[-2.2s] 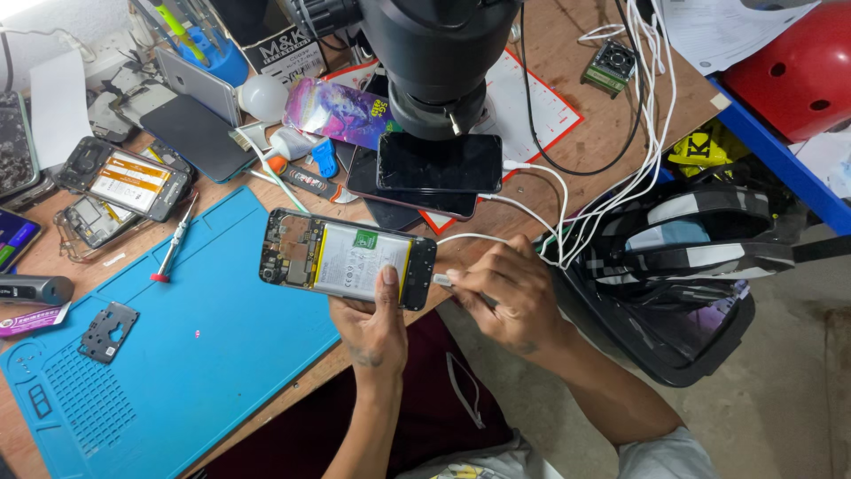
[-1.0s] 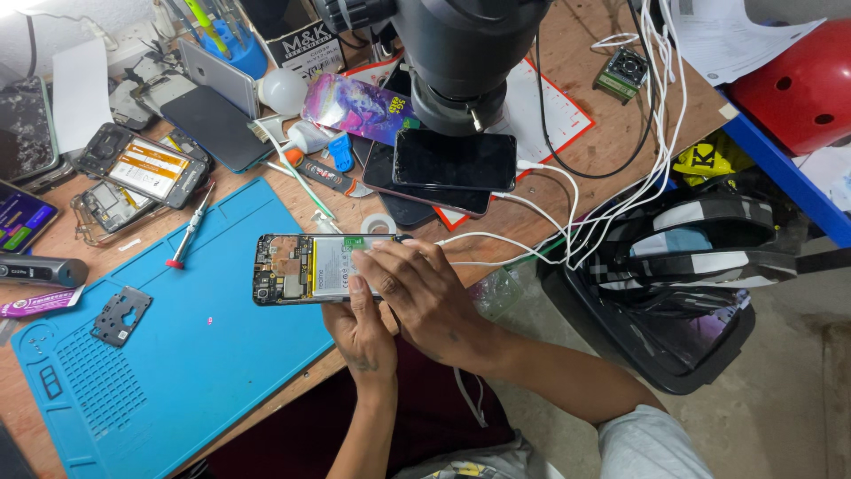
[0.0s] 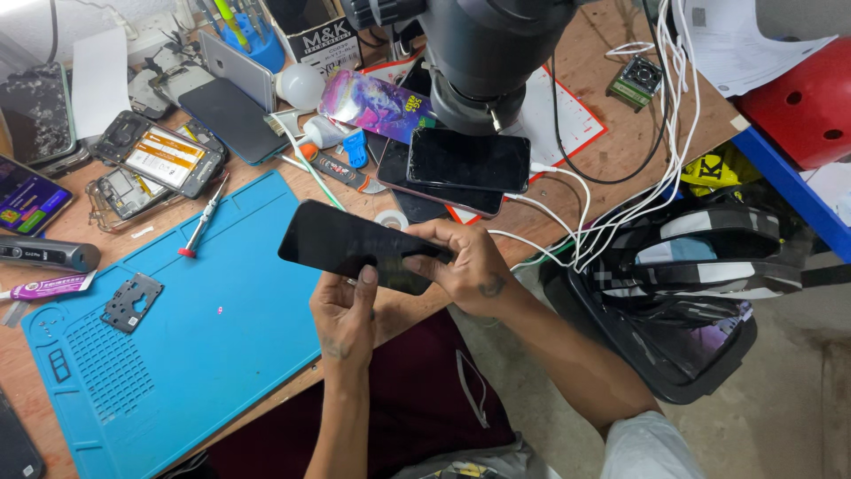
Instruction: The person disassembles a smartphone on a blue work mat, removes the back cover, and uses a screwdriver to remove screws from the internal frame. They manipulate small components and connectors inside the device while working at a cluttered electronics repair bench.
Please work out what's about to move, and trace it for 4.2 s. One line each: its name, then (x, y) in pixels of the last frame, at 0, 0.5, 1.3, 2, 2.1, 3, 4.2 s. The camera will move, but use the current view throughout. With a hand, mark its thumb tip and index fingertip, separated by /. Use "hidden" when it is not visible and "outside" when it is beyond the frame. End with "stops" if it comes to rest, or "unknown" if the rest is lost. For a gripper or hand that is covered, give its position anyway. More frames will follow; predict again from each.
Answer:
opened smartphone with exposed battery: (363, 247) (366, 243) (378, 237) (379, 238) (378, 238) (380, 239) (381, 246)
right hand: (405, 263)/(396, 237) (409, 256)/(393, 238) (431, 257)/(423, 245) (430, 254)/(422, 244) (431, 254)/(423, 244) (432, 254)/(423, 244) (437, 246)/(423, 251)

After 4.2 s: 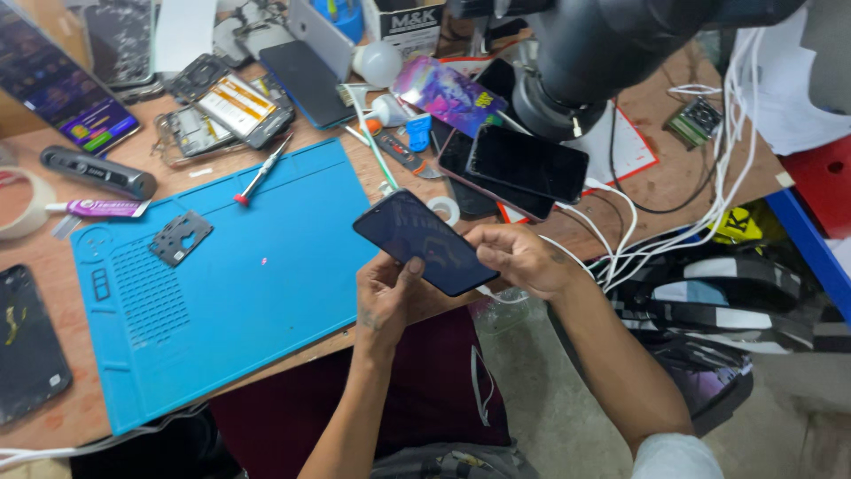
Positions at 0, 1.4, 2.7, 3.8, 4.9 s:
opened smartphone with exposed battery: (425, 242) (424, 251) (397, 273) stops
black plastic motherboard cover: (179, 238) (179, 238) (179, 238) (211, 260) (321, 284)
white charging cable: (485, 290) (489, 302) (445, 282) stops
left hand: (421, 258)/(427, 250) (416, 263)/(423, 251) (184, 280)/(182, 270) (236, 271)/(187, 245) (295, 313)/(291, 302)
right hand: (482, 251)/(463, 255) (484, 273)/(433, 255) (408, 316)/(394, 268) (368, 272)/(359, 235) (338, 261)/(334, 248)

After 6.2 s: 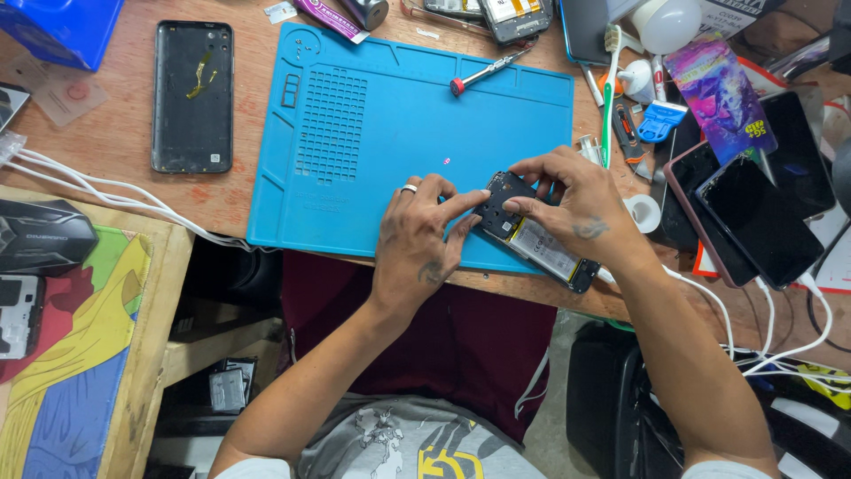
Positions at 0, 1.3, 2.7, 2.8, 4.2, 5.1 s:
black plastic motherboard cover: (503, 205) (503, 202) (507, 194) (507, 195) (518, 191) (510, 186)
silver screwdriver with red cap: (489, 69) (489, 69) (489, 69) (482, 74) (570, 142) (542, 142)
left hand: (477, 219)/(484, 195) (501, 212)/(486, 200) (510, 222)/(510, 191) (508, 222)/(511, 191) (512, 218)/(519, 188) (515, 217)/(515, 181)
right hand: (505, 210)/(516, 174) (524, 200)/(523, 181) (536, 127)/(537, 97) (519, 104)/(498, 70) (557, 157)/(634, 86) (531, 154)/(576, 96)

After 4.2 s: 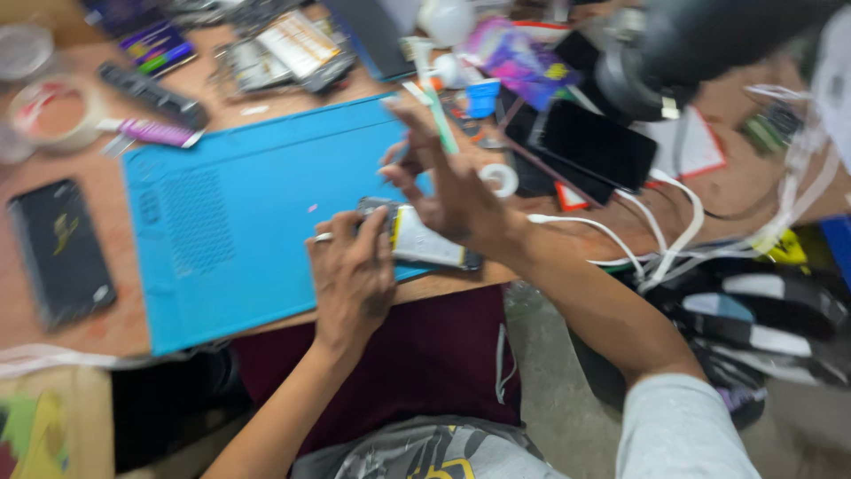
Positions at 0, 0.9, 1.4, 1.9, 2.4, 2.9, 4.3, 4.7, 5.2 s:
opened smartphone with exposed battery: (420, 237) (418, 234) (419, 237) (412, 245) (409, 243) (402, 245) (403, 237) stops
silver screwdriver with red cap: (403, 157) (366, 169) hidden hidden hidden (334, 185) (177, 158) (145, 141) (146, 143)
left hand: (384, 239)/(380, 211) (385, 237)/(373, 207) (382, 241)/(375, 208) (385, 234)/(382, 220) (385, 233)/(380, 215) (382, 240)/(373, 215) (24, 186)/(21, 167) (35, 186)/(32, 170) (42, 178)/(44, 161)
right hand: (383, 177)/(395, 102) (367, 182)/(364, 125) (342, 180)/(328, 139) (347, 185)/(328, 135) (346, 177)/(330, 129) (341, 197)/(313, 130) (178, 160)/(179, 130) (141, 144)/(140, 123) (147, 145)/(152, 120)

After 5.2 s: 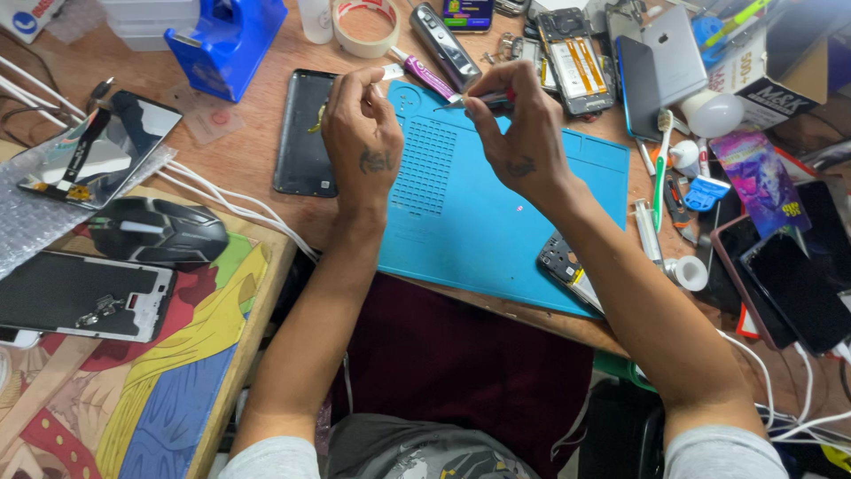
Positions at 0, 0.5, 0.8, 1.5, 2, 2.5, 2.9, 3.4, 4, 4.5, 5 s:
opened smartphone with exposed battery: (580, 277) (580, 277) (596, 279) (591, 277) (591, 274) (590, 274) (590, 274) (591, 274) (583, 274) (566, 264) (567, 266)
black plastic motherboard cover: (558, 257) (558, 257) (563, 250) (556, 251) (557, 249) (556, 249) (555, 249) (557, 249) (553, 248) (545, 237) (540, 241)
silver screwdriver with red cap: (484, 102) (655, 218) (660, 275) (634, 288) (633, 286) (632, 288) (631, 286) (630, 287) hidden hidden hidden
left hand: (373, 84)/(380, 71) (526, 188)/(536, 177) (560, 249)/(562, 237) (568, 273)/(560, 239) (569, 273)/(559, 241) (569, 272)/(558, 242) (569, 272)/(558, 242) (569, 273)/(559, 242) (574, 271)/(565, 240) (574, 267)/(571, 237) (571, 269)/(572, 238)
right hand: (467, 101)/(489, 85) (634, 215)/(672, 203) (637, 273)/(671, 256) (618, 291)/(645, 274) (617, 287)/(643, 271) (615, 290)/(642, 274) (617, 289)/(644, 273) (617, 289)/(641, 274) (608, 277)/(617, 256) (585, 268)/(609, 262) (623, 268)/(639, 249)

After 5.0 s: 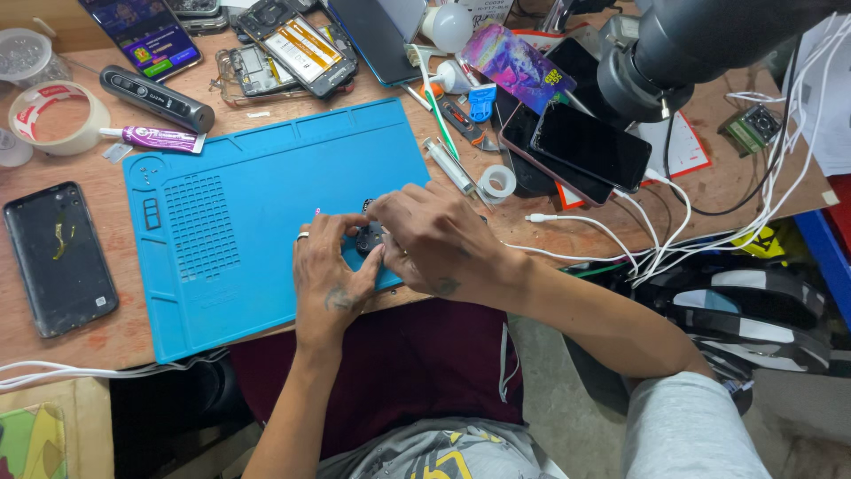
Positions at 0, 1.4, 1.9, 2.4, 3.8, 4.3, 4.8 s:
opened smartphone with exposed battery: (399, 241) (398, 245) (401, 245) (406, 253) stops
silver screwdriver with red cap: hidden (393, 240) (399, 212) (393, 214) (387, 210) (388, 208) (375, 212)
left hand: (383, 250)/(367, 222) (346, 244)/(350, 225) (348, 251)/(347, 226) (347, 250)/(346, 227) (352, 251)/(346, 228) (352, 254)/(346, 226) (345, 258)/(340, 223)
right hand: (385, 240)/(381, 217) (381, 257)/(386, 230) (380, 239)/(378, 188) (376, 258)/(389, 205) (370, 253)/(386, 204) (372, 251)/(388, 203) (370, 253)/(370, 208)

